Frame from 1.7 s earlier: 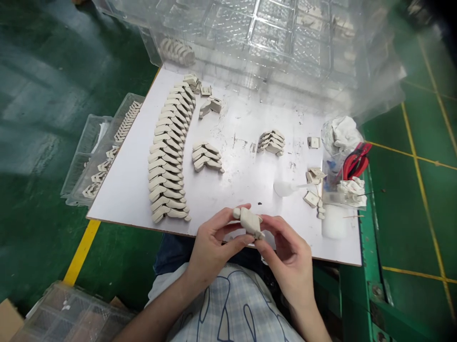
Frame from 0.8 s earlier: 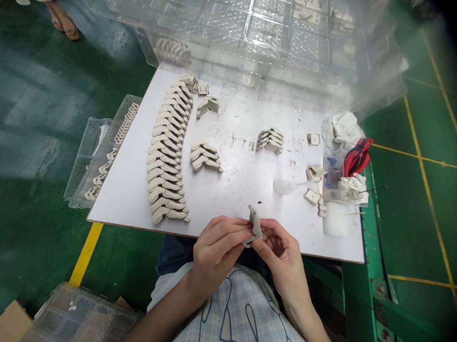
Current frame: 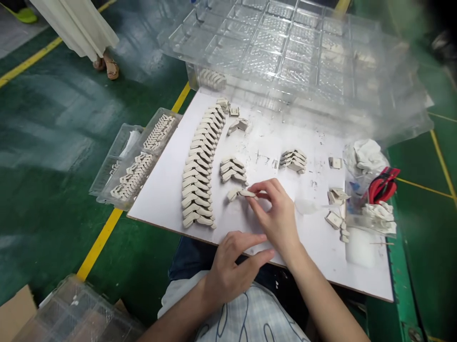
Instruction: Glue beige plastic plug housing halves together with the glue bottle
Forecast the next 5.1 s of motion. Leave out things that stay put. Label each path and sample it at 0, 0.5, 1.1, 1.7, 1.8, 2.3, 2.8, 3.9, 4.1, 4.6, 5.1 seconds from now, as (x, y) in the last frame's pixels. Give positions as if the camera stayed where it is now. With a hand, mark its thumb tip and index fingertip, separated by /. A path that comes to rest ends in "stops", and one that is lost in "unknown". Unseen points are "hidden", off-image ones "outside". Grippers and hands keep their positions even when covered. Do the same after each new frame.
beige angled plug housing: (241, 194) (235, 183) stops
beige angled plug housing: (292, 164) (292, 164) (295, 163) (273, 247) (271, 242) (273, 238) stops
white glue bottle: (304, 206) (304, 206) (304, 206) (304, 206) (304, 206) (328, 220) (347, 228) (333, 231) (331, 230) (331, 235) (333, 244)
left hand: (255, 254)/(271, 254) (245, 243)/(265, 247) (249, 242)/(265, 246) (269, 228)/(289, 241) (266, 229)/(278, 232) (270, 226)/(276, 227) (277, 228)/(281, 229) stops
right hand: (250, 196)/(251, 195) (299, 179)/(307, 183) (305, 168)/(296, 162) (288, 250)/(269, 247) (296, 249)/(283, 243) (326, 218)/(322, 215) (351, 209)/(337, 227) (325, 208)/(323, 238) (322, 207)/(323, 237) (323, 212)/(326, 243) (323, 219)/(327, 252)

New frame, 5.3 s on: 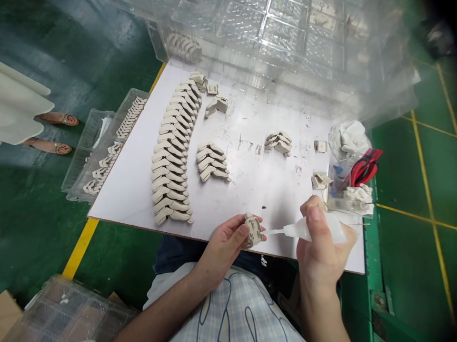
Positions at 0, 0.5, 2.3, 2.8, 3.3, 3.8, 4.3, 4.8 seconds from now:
beige angled plug housing: (252, 231) (252, 231) hidden hidden hidden (252, 233) (260, 251) (260, 240)
white glue bottle: (320, 229) (334, 191) (269, 181) stops
beige rounded cover plate: hidden hidden hidden hidden (395, 47) (298, 185) (267, 223) (271, 226)
beige rounded cover plate: hidden hidden hidden hidden (362, 61) (290, 184) stops
right hand: (310, 207)/(311, 239) (345, 187)/(318, 193) (333, 28)/(338, 26) (347, 8)/(351, 14) (371, 46)/(365, 65) (295, 178)/(289, 180) (271, 212)/(281, 227) (390, 193)/(399, 200)

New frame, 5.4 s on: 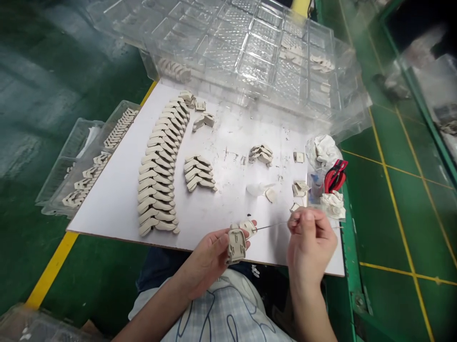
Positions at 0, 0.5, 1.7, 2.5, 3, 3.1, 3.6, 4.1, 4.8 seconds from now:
beige angled plug housing: (236, 245) (236, 244) (244, 258) (238, 237) (237, 235) (240, 237) (247, 243) (245, 245) (243, 245)
beige rounded cover plate: (248, 228) (247, 227) (255, 242) (244, 239) (240, 238) (241, 240) (247, 245) (245, 246) (243, 245)
thin metal needle: (273, 225) (269, 228) (334, 227) stops
left hand: (229, 231)/(250, 236) (229, 230)/(251, 233) (240, 250)/(259, 252) (243, 242)/(246, 228) (243, 238)/(242, 231) (244, 241)/(245, 235) (245, 244)/(244, 246) (240, 245)/(240, 254) (239, 243)/(239, 252)
right hand: (309, 210)/(302, 220) (294, 212)/(288, 223) (278, 238)/(268, 244) (245, 249)/(244, 229) (246, 246)/(244, 227) (248, 245)/(243, 230) (250, 251)/(250, 250) (247, 249)/(245, 250) (246, 248)/(245, 253)

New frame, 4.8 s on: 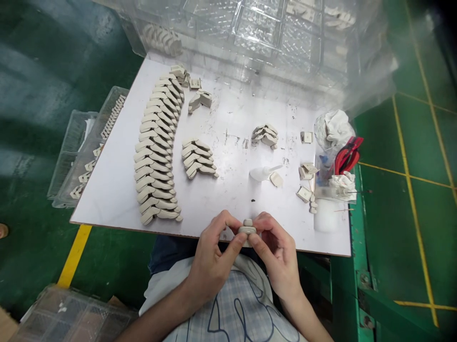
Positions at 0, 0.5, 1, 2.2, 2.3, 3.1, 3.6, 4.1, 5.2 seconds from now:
beige angled plug housing: (247, 231) (248, 229) (236, 230) (240, 257) (233, 247) (236, 225) stops
white glue bottle: (258, 174) (258, 174) (258, 174) (258, 174) (258, 174) (325, 202) (314, 209) (310, 210) (321, 209)
beige rounded cover plate: (247, 231) (248, 229) (237, 228) (240, 254) (233, 244) (234, 219) stops
beige slotted square plate: (303, 194) (303, 194) (306, 194) (261, 246) (254, 238) (252, 214) stops
left hand: (243, 229)/(243, 237) (242, 234)/(241, 223) (241, 235)/(245, 224) (236, 270)/(248, 260) (229, 253)/(244, 244) (225, 217)/(245, 211) (228, 218)/(251, 214) (227, 220)/(250, 215) (227, 217)/(246, 215)
right hand: (251, 233)/(250, 239) (251, 241)/(258, 230) (304, 199)/(304, 188) (259, 257)/(256, 239) (261, 218)/(261, 200) (318, 184)/(314, 204) (297, 191)/(308, 222) (293, 193)/(308, 224) (312, 188)/(313, 214)

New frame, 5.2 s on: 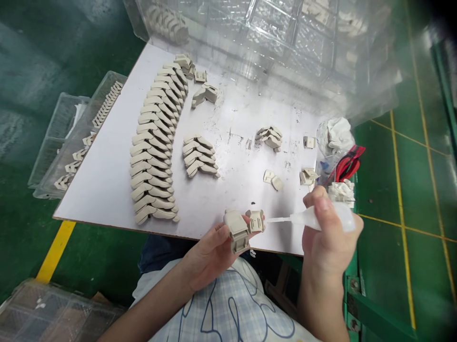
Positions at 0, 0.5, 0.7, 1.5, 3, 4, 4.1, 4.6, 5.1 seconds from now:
beige angled plug housing: (237, 232) (239, 235) (238, 232) (241, 230) (256, 264) (239, 228) (241, 229) (257, 227) (247, 233)
white glue bottle: (328, 219) (291, 201) (286, 201) stops
beige rounded cover plate: (236, 225) (238, 228) (237, 225) (240, 220) (255, 260) (239, 225) (240, 227) (257, 223) (248, 230)
thin metal needle: hidden hidden (343, 224) (311, 234) (342, 219) stops
beige slotted square plate: (256, 221) (258, 223) (257, 221) (258, 219) (274, 244) (251, 239) (252, 241) (256, 244) (241, 250)
left hand: (229, 221)/(248, 219) (232, 228)/(249, 223) (227, 221)/(244, 220) (232, 213)/(246, 215) (247, 275)/(267, 264) (248, 237)/(242, 219) (250, 238)/(242, 220) (249, 247)/(263, 237) (234, 242)/(253, 239)
right hand: (320, 197)/(317, 221) (282, 202)/(285, 203) (333, 212)/(342, 208) (369, 238)/(352, 246) (282, 237)/(265, 247) (247, 244)/(251, 227) (244, 244)/(249, 229) (252, 240)/(258, 223) (245, 250)/(249, 236)

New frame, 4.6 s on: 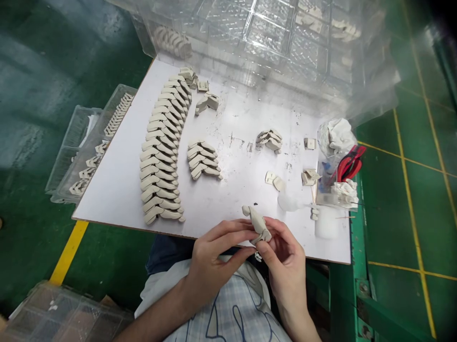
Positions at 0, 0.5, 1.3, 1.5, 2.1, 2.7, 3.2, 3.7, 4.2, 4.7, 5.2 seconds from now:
beige angled plug housing: (258, 225) (249, 231) (245, 236) (248, 233) (247, 247) (213, 190) (205, 180) (203, 181) (205, 181) (211, 198) (225, 223)
beige rounded cover plate: (258, 221) (250, 228) (246, 233) (248, 231) (253, 247) (219, 190) (211, 180) (210, 181) (211, 183) (217, 202) (229, 229)
beige slotted square plate: (257, 241) (244, 248) (239, 252) (241, 250) (237, 247) (205, 193) (199, 183) (196, 182) (197, 182) (202, 196) hidden
beige angled plug housing: (269, 142) (269, 142) (269, 142) (269, 142) (269, 142) (269, 142) (269, 142) (269, 142) (266, 141) (294, 209) (251, 228)
left hand: (251, 245)/(264, 234) (237, 240)/(254, 237) (237, 243)/(246, 247) (240, 241)/(246, 247) (236, 236)/(245, 227) (212, 237)/(217, 228) (203, 228)/(216, 225) (192, 189)/(185, 180) (195, 183)/(191, 182) (203, 197)/(204, 199) (209, 217)/(212, 230)
right hand: (254, 239)/(260, 222) (247, 248)/(251, 234) (240, 250)/(244, 238) (240, 246)/(245, 234) (249, 252)/(241, 231) (230, 194)/(224, 190) (216, 182)/(216, 182) (329, 148)/(329, 154) (277, 146)/(272, 143) (292, 205)/(280, 209) (230, 230)/(232, 220)

